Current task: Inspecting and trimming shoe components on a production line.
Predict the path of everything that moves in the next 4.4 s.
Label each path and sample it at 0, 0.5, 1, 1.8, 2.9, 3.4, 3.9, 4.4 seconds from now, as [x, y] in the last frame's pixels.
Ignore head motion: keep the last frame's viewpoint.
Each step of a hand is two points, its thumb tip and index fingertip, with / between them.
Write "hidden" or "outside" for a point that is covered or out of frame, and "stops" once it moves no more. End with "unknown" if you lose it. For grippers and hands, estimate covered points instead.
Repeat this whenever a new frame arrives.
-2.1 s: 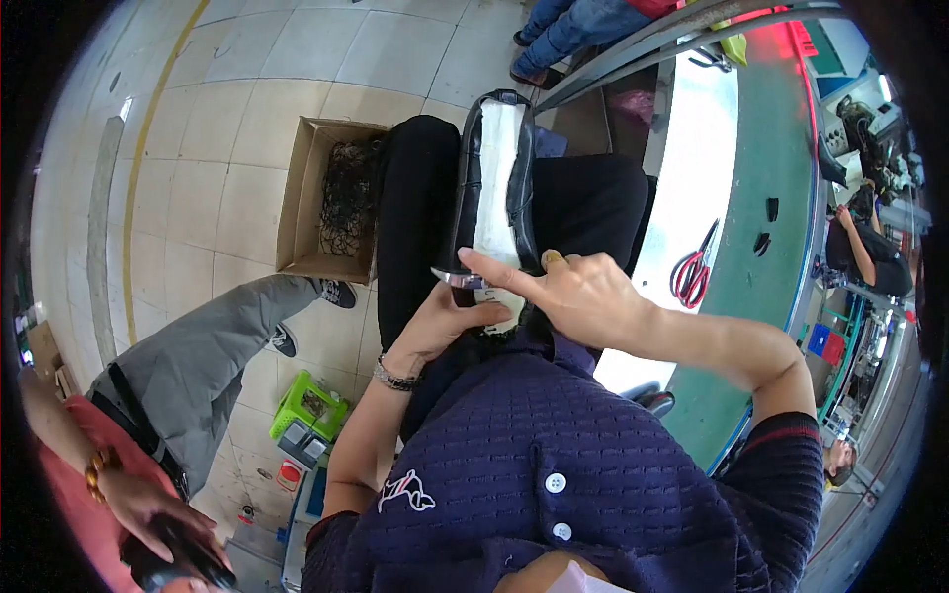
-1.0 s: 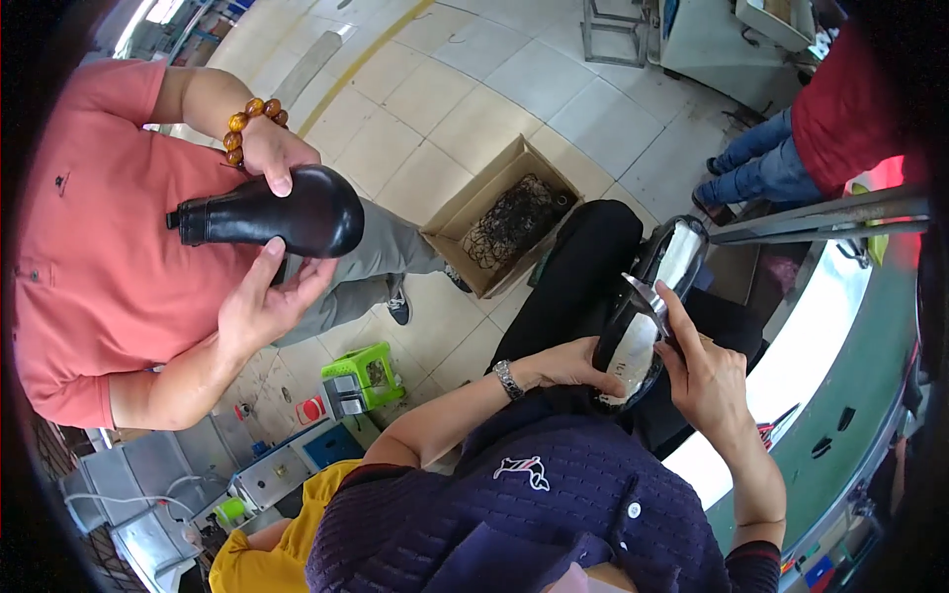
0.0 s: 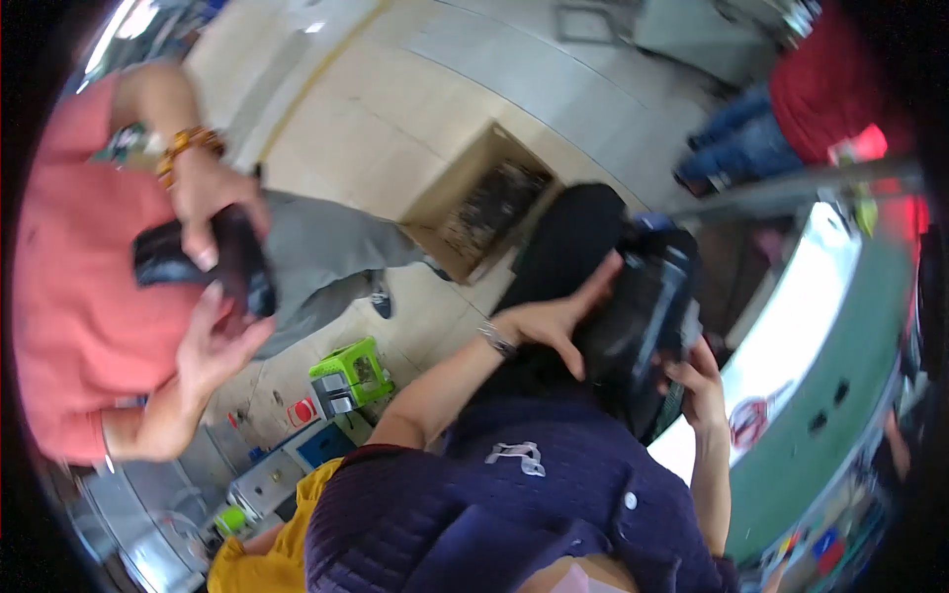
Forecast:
black leather ankle boot: [641, 319] [611, 307] [616, 307] [616, 307] [615, 315] [602, 346] [610, 334] [609, 343]
green-handled lasting pliers: [687, 344] [676, 328] [666, 349] [672, 361] [665, 382] [632, 404] [637, 396] [639, 394]
left hand: [583, 375]/[612, 247] [629, 271]/[632, 255] [618, 286]/[593, 244] [255, 427]/[237, 426] [651, 281]/[643, 261] [639, 307]/[625, 288] [651, 286]/[631, 276] [646, 289]/[628, 292]
right hand: [674, 366]/[674, 331] [669, 339]/[668, 346] [655, 341]/[652, 361] [671, 342]/[660, 360] [652, 365]/[653, 397] [617, 394]/[639, 431] [620, 380]/[630, 423] [625, 378]/[652, 424]

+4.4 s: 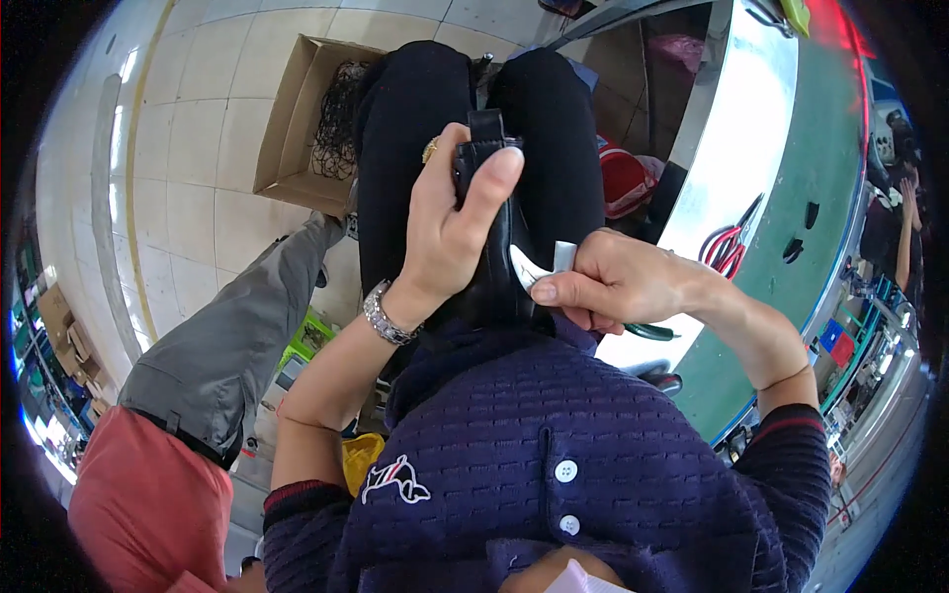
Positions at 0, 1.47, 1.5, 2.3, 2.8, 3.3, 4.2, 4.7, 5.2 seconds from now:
black leather ankle boot: [498, 237] [515, 236] [512, 239] [529, 207] [518, 223] [519, 218] [508, 208] [509, 211] [516, 260]
green-handled lasting pliers: [566, 291] [669, 320] stops
left hand: [512, 153]/[495, 162] [547, 198]/[521, 137] [548, 203]/[523, 148] [503, 215]/[477, 132] [544, 336]/[475, 221] [558, 313]/[474, 222] [531, 304]/[482, 201] [492, 258]/[463, 141] [414, 226]/[455, 218]
right hand: [532, 288]/[598, 327] [566, 282]/[564, 238] [553, 284]/[560, 243] [533, 272]/[548, 128] [528, 300]/[529, 154] [528, 287]/[523, 150] [559, 206]/[540, 126] [548, 236]/[536, 130] [564, 340]/[597, 309]

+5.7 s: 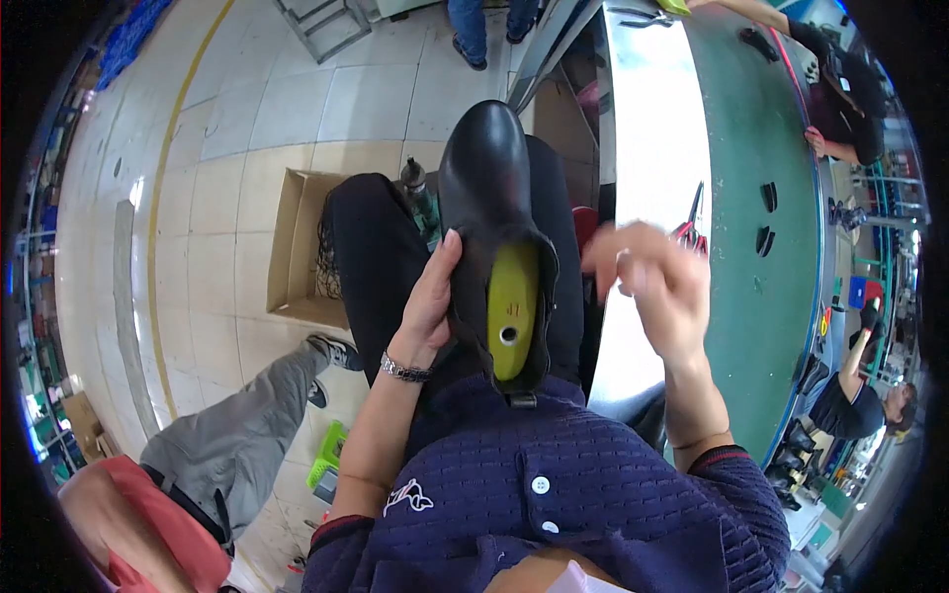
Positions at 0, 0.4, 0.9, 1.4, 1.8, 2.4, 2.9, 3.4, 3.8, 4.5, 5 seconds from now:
black leather ankle boot: [495, 245] [523, 225] [539, 246] [510, 293] [509, 296] [509, 260] [756, 324] [739, 352] stops
black leather ankle boot: hidden hidden hidden hidden hidden hidden hidden [614, 494] [607, 499] [767, 456] [633, 239]
left hand: [450, 235]/[493, 229] [490, 257]/[479, 209] [522, 291]/[496, 231] [501, 264]/[494, 236] [512, 263]/[495, 243] [525, 173]/[525, 188] [574, 184]/[569, 190] [584, 263]/[583, 253] [583, 292]/[586, 281] [649, 360]/[662, 337] [609, 208]/[603, 182]
right hand: [597, 281]/[591, 239] [557, 193]/[559, 116] [544, 215]/[562, 154] [543, 271]/[529, 194] [526, 276]/[532, 200] [570, 218]/[587, 194] [774, 377]/[760, 367] [694, 402]/[671, 412] [625, 481]/[648, 460] [786, 443]/[812, 427] [678, 188]/[667, 159]

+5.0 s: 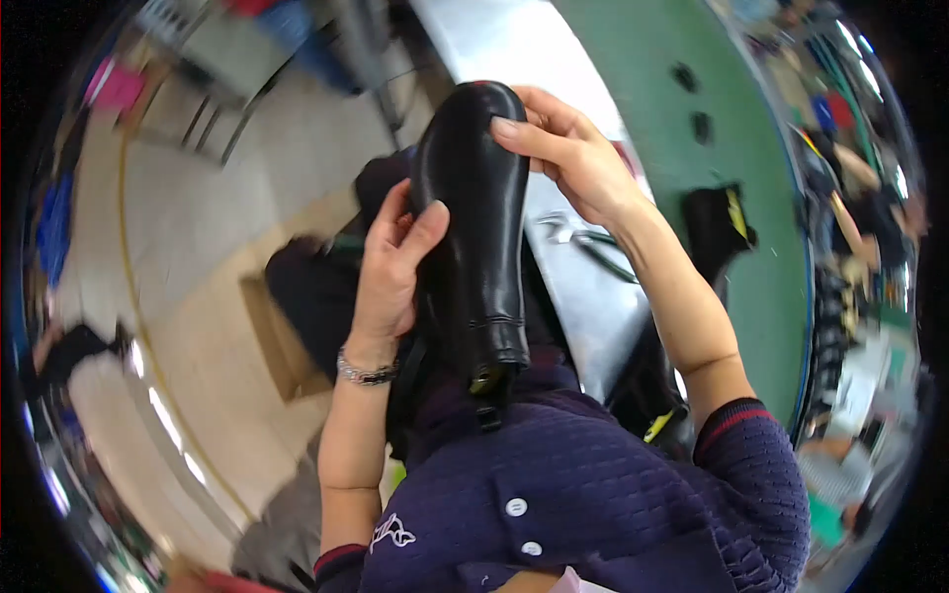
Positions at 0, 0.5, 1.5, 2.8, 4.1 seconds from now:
green-handled lasting pliers: [581, 240] [581, 240] hidden [587, 256] [304, 76]
black leather ankle boot: [474, 237] [390, 341] [364, 329] [238, 222] [286, 219]
left hand: [440, 212]/[435, 177] [369, 330]/[365, 306] [356, 342]/[346, 293] [190, 205]/[211, 181] [295, 232]/[305, 158]
right hand: [502, 142]/[486, 107] [393, 310]/[354, 245] [436, 240]/[421, 231] [602, 282]/[599, 243] [337, 33]/[320, 73]

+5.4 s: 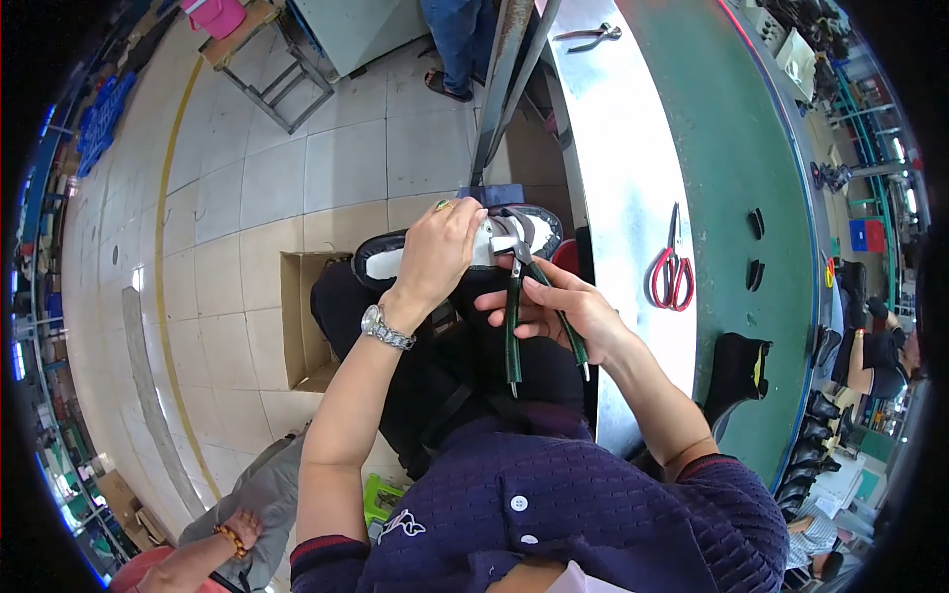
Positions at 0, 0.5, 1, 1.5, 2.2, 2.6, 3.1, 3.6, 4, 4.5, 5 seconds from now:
green-handled lasting pliers: [523, 267] [515, 234] [516, 202] [486, 178] [480, 181] [479, 150] [429, 62] [410, 121] [380, 117] [418, 155] [363, 127]
black leather ankle boot: [463, 252] [458, 243] [460, 235] [445, 213] [431, 200] [431, 202] [430, 197] [418, 206] [412, 206] [410, 199] [406, 205]
left hand: [482, 213]/[471, 217] [471, 174]/[459, 187] [471, 245]/[454, 164] [455, 223]/[450, 162] [422, 186]/[459, 171] [432, 183]/[452, 161] [431, 177]/[437, 158] [419, 182]/[423, 165] [412, 177]/[409, 150] [410, 187]/[406, 159] [401, 209]/[409, 189]
right hand: [528, 281]/[500, 265] [510, 230]/[498, 232] [540, 228]/[512, 172] [514, 207]/[480, 161] [507, 208]/[462, 166] [528, 166]/[460, 135] [431, 130]/[394, 83] [444, 142]/[415, 111] [417, 145]/[377, 105] [443, 174]/[405, 133] [413, 167]/[362, 112]

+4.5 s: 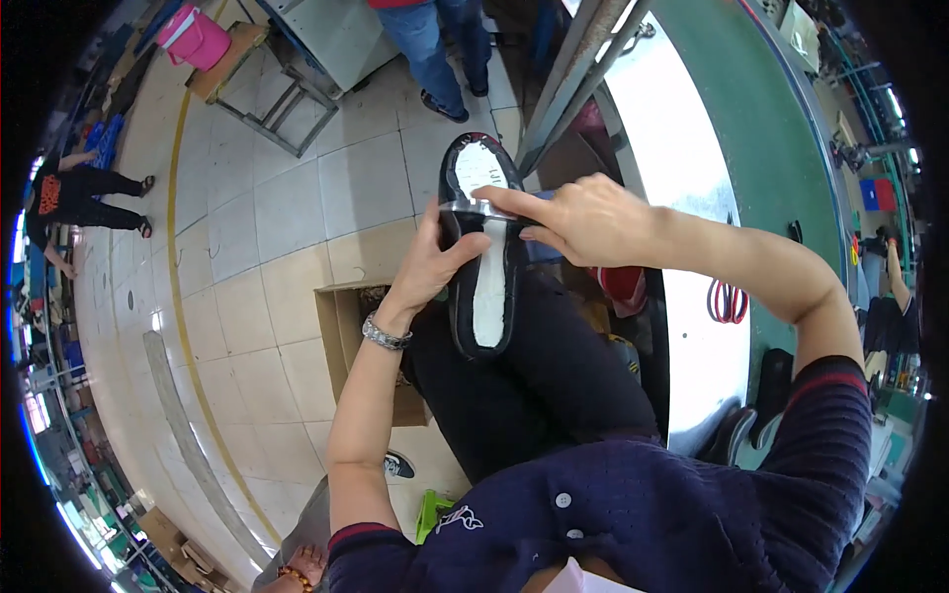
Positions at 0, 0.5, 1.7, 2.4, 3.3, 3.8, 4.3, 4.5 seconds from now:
green-handled lasting pliers: [513, 215] [472, 203] [511, 304] [690, 314] [715, 334] stops
black leather ankle boot: [482, 246] [480, 255] [489, 235] [605, 249] [614, 397] [597, 353] [599, 367] [579, 323]
left hand: [486, 237]/[465, 197] [480, 264]/[475, 233] [492, 322]/[441, 222] [610, 326]/[567, 216] [610, 409]/[593, 344] [548, 316]/[609, 310] [563, 328]/[623, 322] [546, 313]/[604, 300]
right hand: [531, 226]/[482, 180] [518, 236]/[452, 172] [534, 284]/[507, 219] [687, 342]/[701, 307] [634, 384]/[624, 284] [582, 269]/[576, 275] [627, 278]/[580, 254] [608, 258]/[577, 248]

